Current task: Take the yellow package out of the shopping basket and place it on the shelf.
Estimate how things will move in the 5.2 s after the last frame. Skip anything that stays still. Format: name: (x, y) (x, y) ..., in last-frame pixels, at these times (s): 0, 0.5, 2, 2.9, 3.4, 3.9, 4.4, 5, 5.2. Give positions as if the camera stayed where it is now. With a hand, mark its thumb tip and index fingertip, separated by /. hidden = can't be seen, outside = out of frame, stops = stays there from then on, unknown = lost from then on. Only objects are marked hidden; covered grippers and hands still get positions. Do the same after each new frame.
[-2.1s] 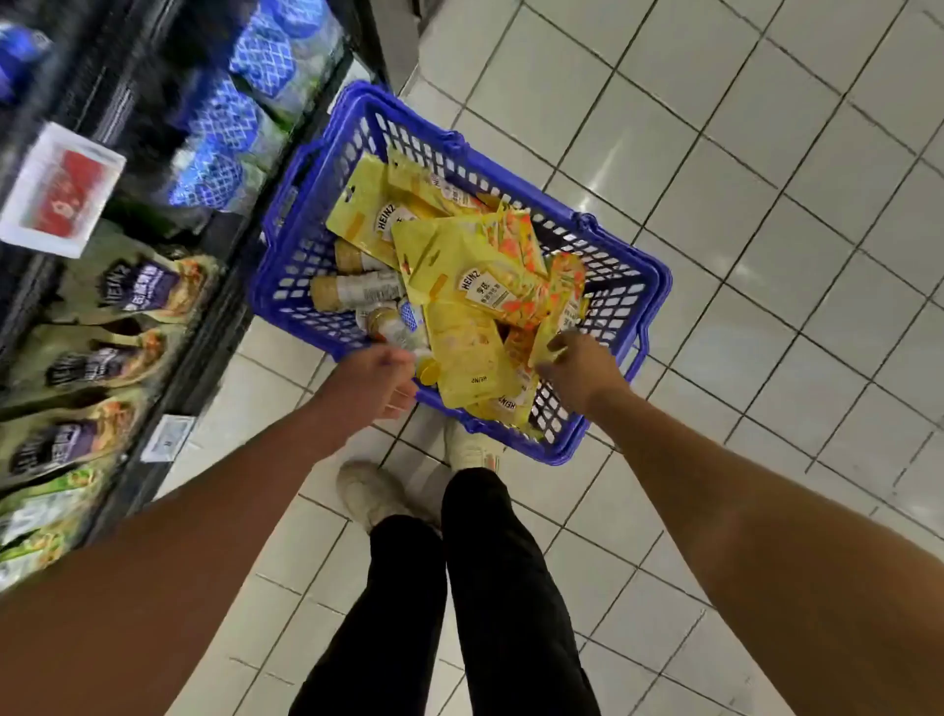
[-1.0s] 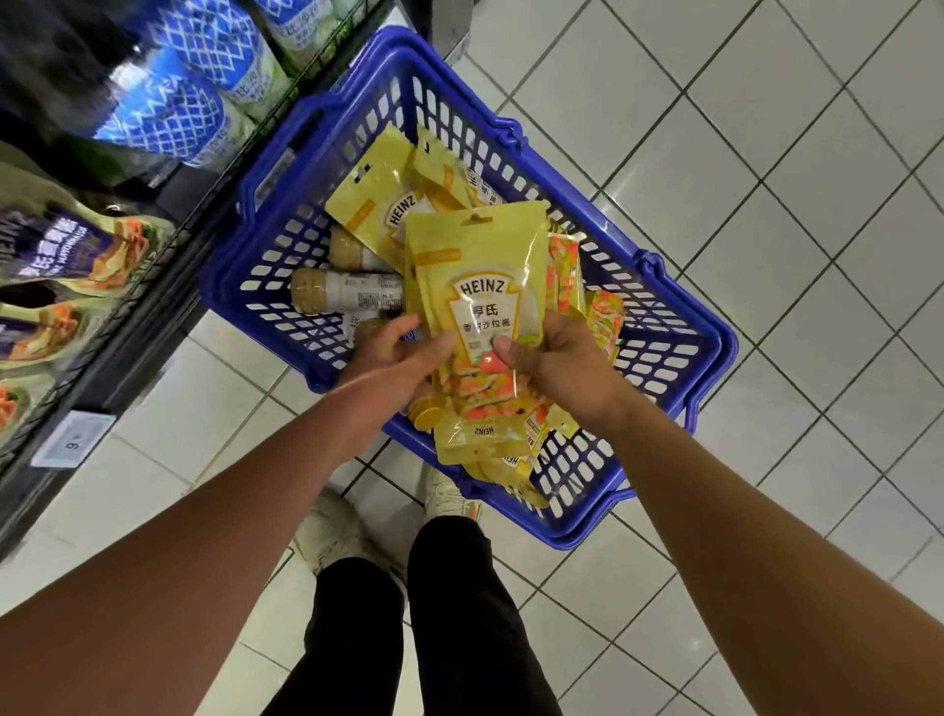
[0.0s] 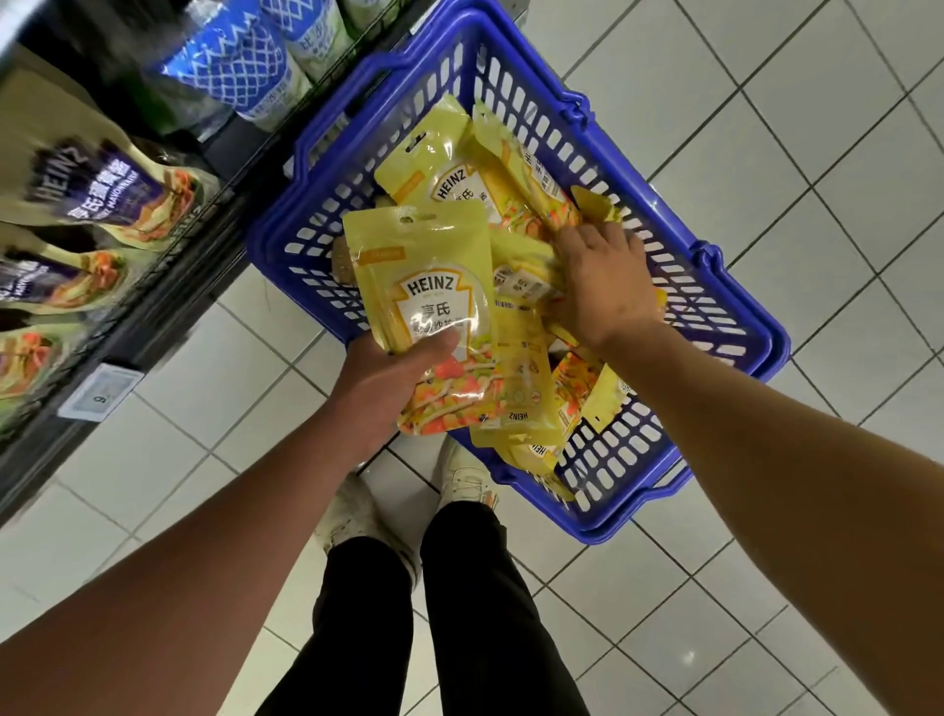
yellow Heinz salad dressing pouch: (429, 314) (396, 352) hidden hidden hidden hidden hidden hidden hidden
yellow Heinz salad dressing pouch: (524, 275) (596, 325) hidden hidden hidden hidden hidden hidden hidden
left hand: (459, 337)/(452, 320) (426, 366)/(428, 333) unknown
right hand: (543, 299)/(554, 237) (581, 352)/(583, 322) unknown

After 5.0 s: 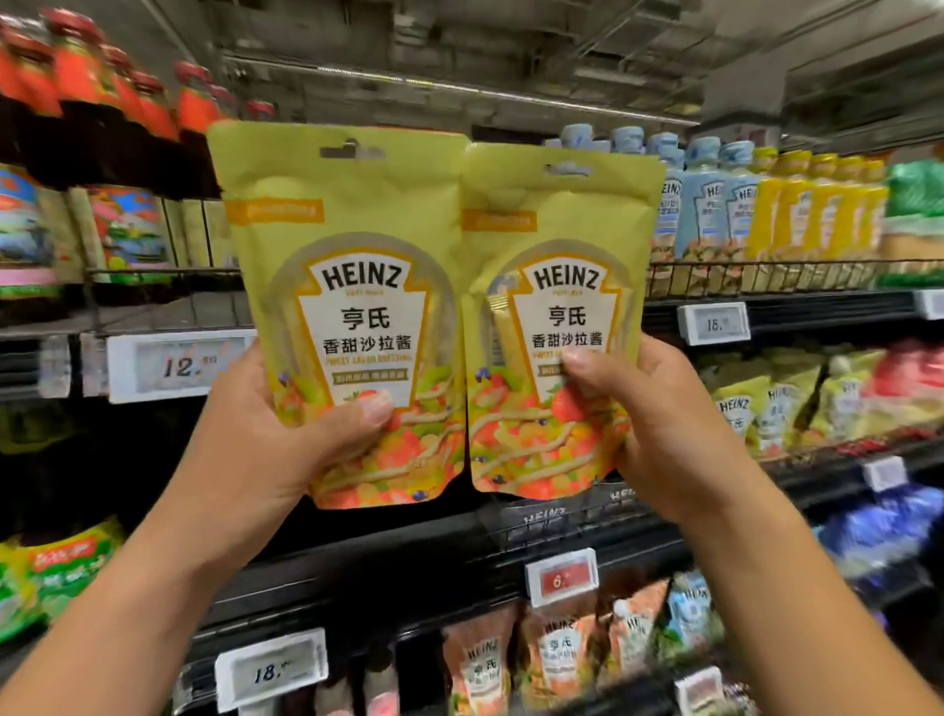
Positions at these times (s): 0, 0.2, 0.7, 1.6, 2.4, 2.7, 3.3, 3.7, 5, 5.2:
yellow Heinz salad dressing pouch: (358, 317) (432, 416) (537, 540) (484, 398) (485, 415) (485, 415) (476, 408) (476, 407) stops
yellow Heinz salad dressing pouch: (558, 317) (605, 417) (652, 536) (596, 390) (549, 396) (559, 401) (554, 400) (551, 398) stops
left hand: (392, 413)/(377, 338) (457, 507)/(439, 430) (570, 604)/(540, 534) (497, 400)/(491, 390) (494, 423)/(478, 401) (484, 414)/(476, 394) (477, 404)/(459, 384) (475, 404)/(461, 386) (513, 436)/(504, 417) (558, 486)/(554, 462)
right hand: (557, 356)/(540, 328) (613, 449)/(582, 419) (658, 547)/(631, 520) (584, 370)/(582, 378) (554, 389)/(555, 384) (565, 381)/(566, 381) (561, 382)/(556, 375) (557, 382)/(565, 363) (648, 429)/(655, 425) (677, 476)/(677, 476)

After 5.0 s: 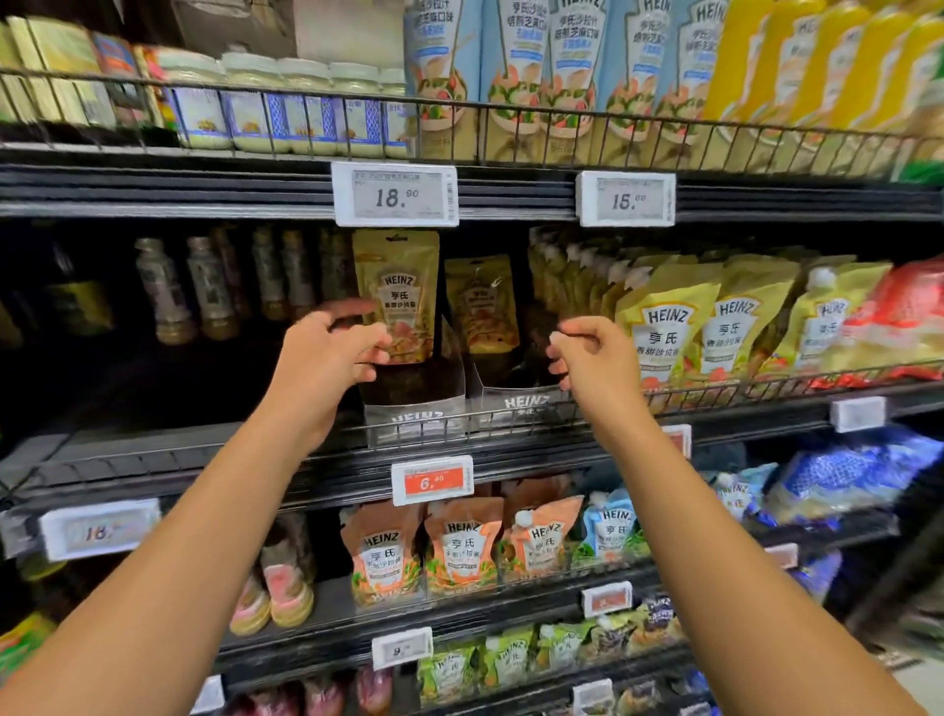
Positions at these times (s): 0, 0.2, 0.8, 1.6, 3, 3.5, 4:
left hand: (380, 327)/(374, 304) (401, 382)/(405, 355) (599, 625)/(611, 609) outside outside outside outside
right hand: (555, 334)/(560, 329) (566, 386)/(563, 386) (756, 707)/(745, 714) outside outside outside outside

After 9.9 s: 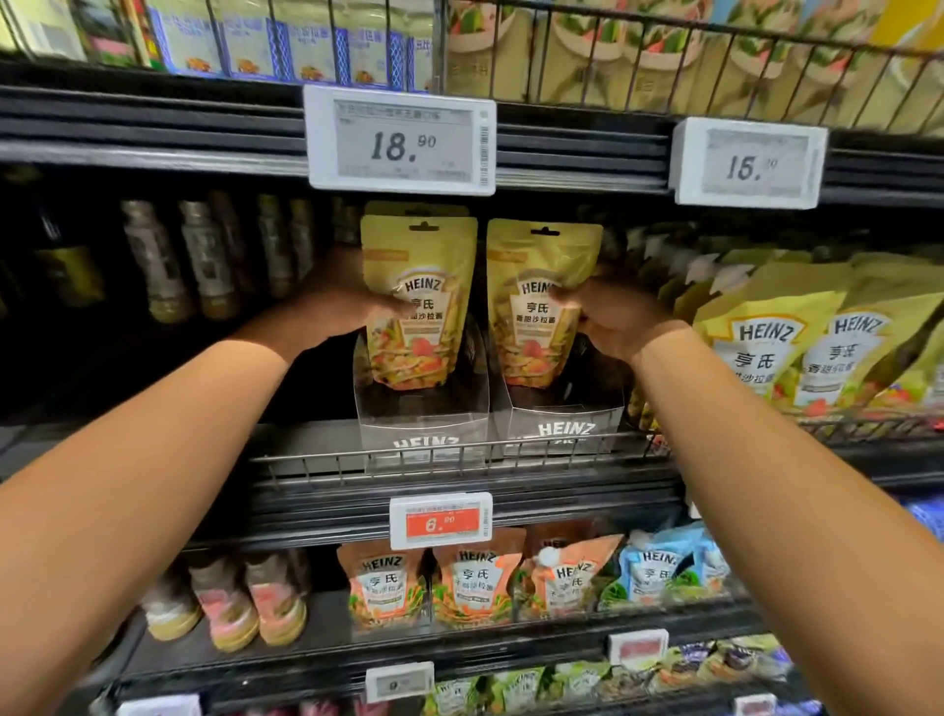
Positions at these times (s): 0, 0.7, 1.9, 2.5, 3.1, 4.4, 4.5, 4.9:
yellow Heinz salad dressing pouch: (417, 301) (418, 300) (438, 310) hidden hidden hidden hidden hidden
yellow Heinz salad dressing pouch: (537, 303) (536, 302) (556, 300) hidden hidden hidden hidden hidden
left hand: (415, 320)/(403, 271) (417, 309)/(395, 264) (649, 400)/(655, 375) outside outside outside outside outside
right hand: (539, 296)/(540, 283) (539, 289)/(563, 269) (679, 404)/(686, 394) outside outside outside outside outside

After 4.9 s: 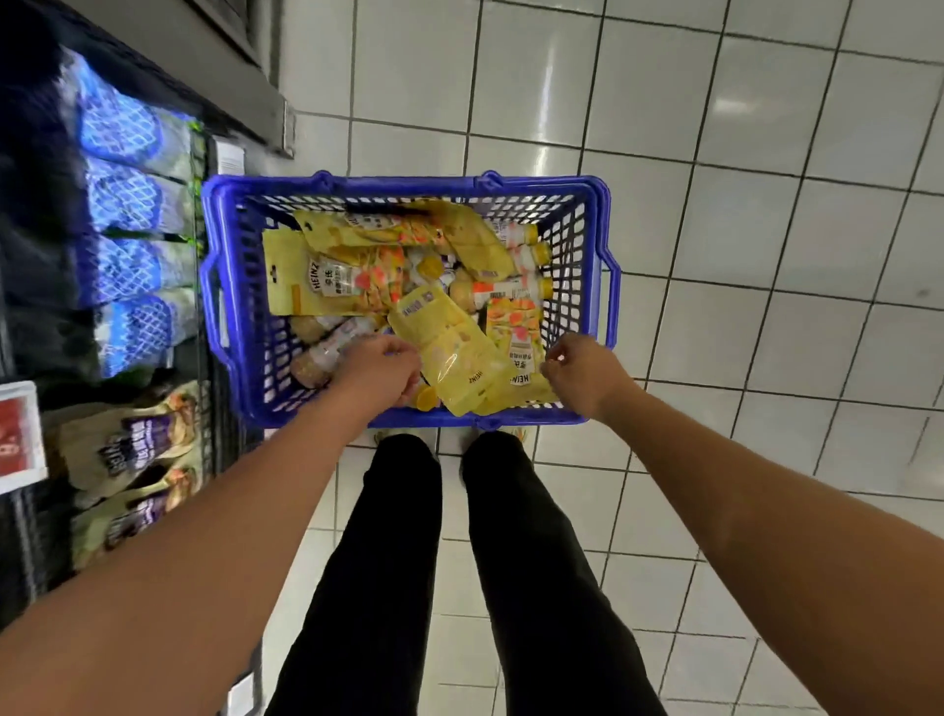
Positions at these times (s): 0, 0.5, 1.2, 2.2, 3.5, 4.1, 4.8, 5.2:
yellow Heinz salad dressing pouch: (447, 347) (456, 364) (435, 327) (215, 168) hidden hidden hidden hidden
yellow Heinz salad dressing pouch: (518, 351) (524, 369) (499, 371) (819, 274) hidden hidden hidden hidden
left hand: (412, 359)/(419, 358) (424, 341)/(466, 313) (415, 359)/(407, 317) (46, 289)/(206, 208) unknown
right hand: (544, 360)/(547, 355) (513, 340)/(472, 312) (526, 342)/(511, 329) outside/(744, 309) unknown

